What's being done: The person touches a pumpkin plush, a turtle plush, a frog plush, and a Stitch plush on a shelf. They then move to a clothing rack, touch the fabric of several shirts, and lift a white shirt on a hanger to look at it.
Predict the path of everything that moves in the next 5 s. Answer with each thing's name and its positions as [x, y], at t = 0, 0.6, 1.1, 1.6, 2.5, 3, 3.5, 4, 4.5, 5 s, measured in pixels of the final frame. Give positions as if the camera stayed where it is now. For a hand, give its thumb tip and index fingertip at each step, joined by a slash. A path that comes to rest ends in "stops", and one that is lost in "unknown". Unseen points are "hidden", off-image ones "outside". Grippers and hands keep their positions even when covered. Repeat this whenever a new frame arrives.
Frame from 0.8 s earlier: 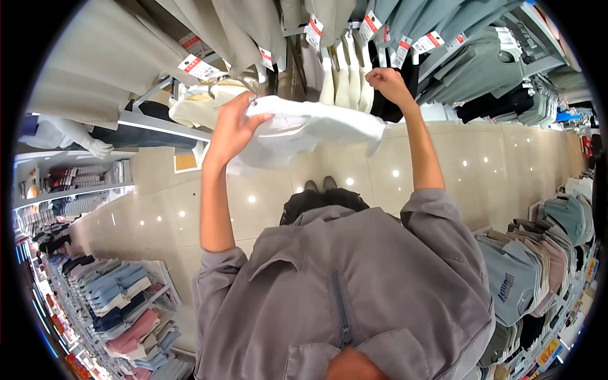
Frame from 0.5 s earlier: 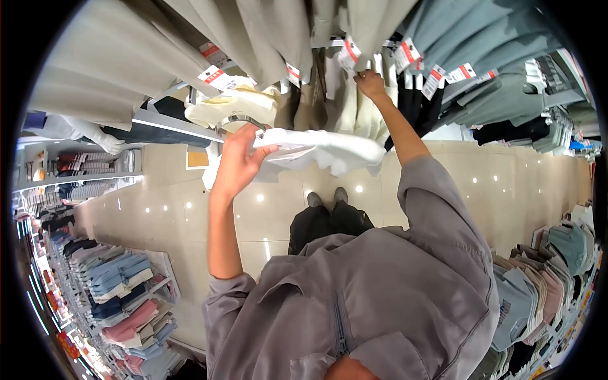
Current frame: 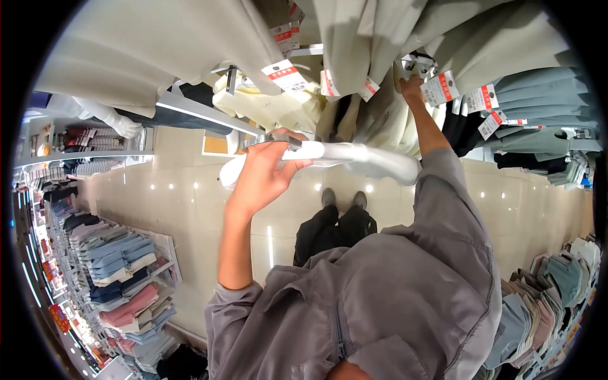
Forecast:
white T-shirt with small logo on hanger: [318, 160] [306, 167] [342, 214] [376, 253] [367, 242] [347, 215] [331, 190] [332, 172] [327, 171] [319, 172]
cream T-shirt with gray lettering on hanger: [385, 119] [397, 141] [438, 223] [493, 305] [457, 298] [419, 222] [395, 162] [395, 133] [390, 124] [385, 121]
left hand: [311, 163]/[298, 154] [303, 159]/[299, 139] [335, 186]/[332, 158] [405, 204]/[392, 142] [354, 222]/[347, 198] [331, 194]/[327, 178] [313, 186]/[311, 175] [307, 174]/[306, 162] stops
right hand: [400, 78]/[414, 76] [421, 127]/[430, 129] [464, 178]/[478, 176] [555, 206]/[563, 199] [465, 256]/[477, 241] [428, 198]/[435, 194] [409, 153]/[417, 158] [405, 101]/[413, 108] [406, 77]/[411, 74] [397, 82]/[409, 73]

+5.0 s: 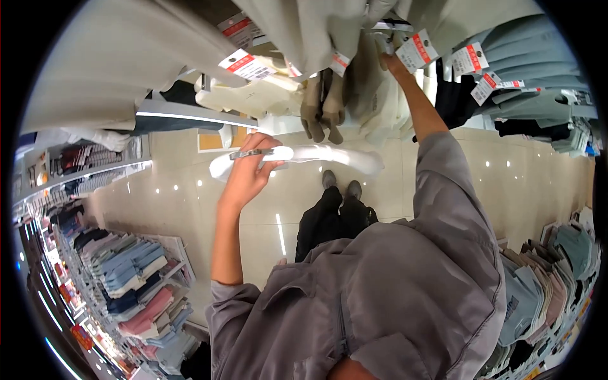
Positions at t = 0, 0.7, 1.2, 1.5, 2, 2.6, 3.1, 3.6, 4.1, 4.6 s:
white T-shirt with small logo on hanger: [296, 158] [313, 177] [371, 206] [398, 226] [431, 236] [429, 236] [429, 233] [455, 221] [461, 188] [468, 176]
cream T-shirt with gray lettering on hanger: [371, 95] [393, 104] stops
left hand: [280, 162]/[278, 149] [316, 179]/[316, 164] [377, 195]/[385, 183] [418, 205]/[423, 186] [434, 212]/[442, 202] [435, 206]/[449, 195] [421, 199]/[435, 189] [390, 125]/[390, 121] [392, 51]/[381, 53] [380, 49]/[374, 51]
right hand: [380, 53]/[392, 43] [367, 184]/[353, 165] [387, 200]/[394, 184] [423, 209]/[431, 197] [446, 228]/[453, 220] [446, 221]/[454, 216] [456, 223]/[464, 221] [488, 236]/[494, 238] [494, 215]/[500, 225] [502, 198]/[508, 203]

